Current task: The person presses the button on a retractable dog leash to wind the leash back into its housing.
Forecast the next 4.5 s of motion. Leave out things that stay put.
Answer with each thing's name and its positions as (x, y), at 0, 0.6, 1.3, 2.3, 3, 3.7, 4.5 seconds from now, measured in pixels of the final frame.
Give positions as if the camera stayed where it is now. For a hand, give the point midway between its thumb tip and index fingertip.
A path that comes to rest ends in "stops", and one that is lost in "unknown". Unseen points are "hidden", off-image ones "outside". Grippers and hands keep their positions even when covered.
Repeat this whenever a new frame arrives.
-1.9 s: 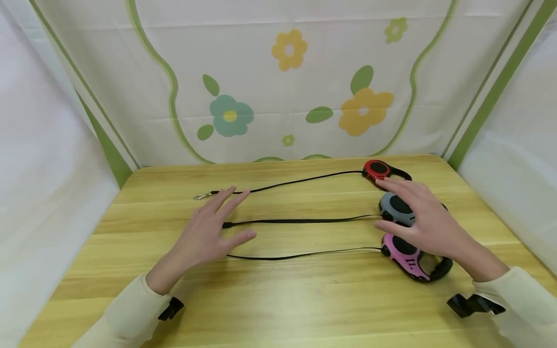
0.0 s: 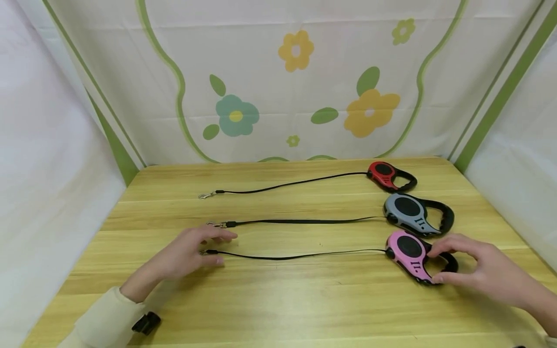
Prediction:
pink retractable dog leash: (413, 256) (415, 258) (414, 257) (417, 251) (416, 214) (410, 186) (398, 178)
left hand: (229, 252) (225, 255) (220, 262) (216, 246) (210, 217) (210, 195) (212, 186)
right hand: (436, 269) (434, 281) (434, 287) (430, 271) (437, 246) (427, 213) (403, 201)

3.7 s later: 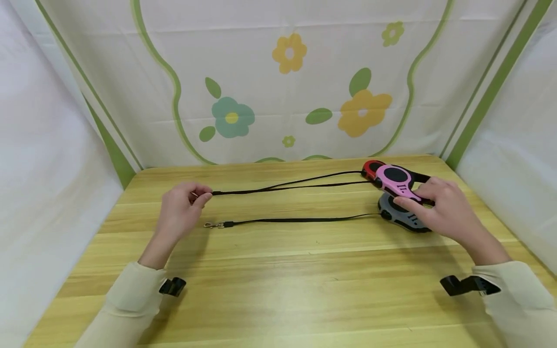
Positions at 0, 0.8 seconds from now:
pink retractable dog leash: (399, 182) (389, 174)
right hand: (418, 209) (396, 198)

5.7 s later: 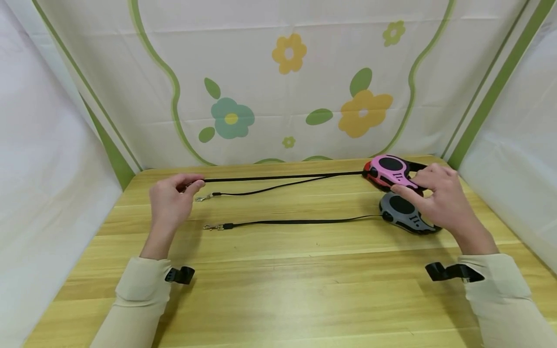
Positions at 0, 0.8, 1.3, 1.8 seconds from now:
left hand: (201, 179) (204, 181) (206, 184) (211, 186)

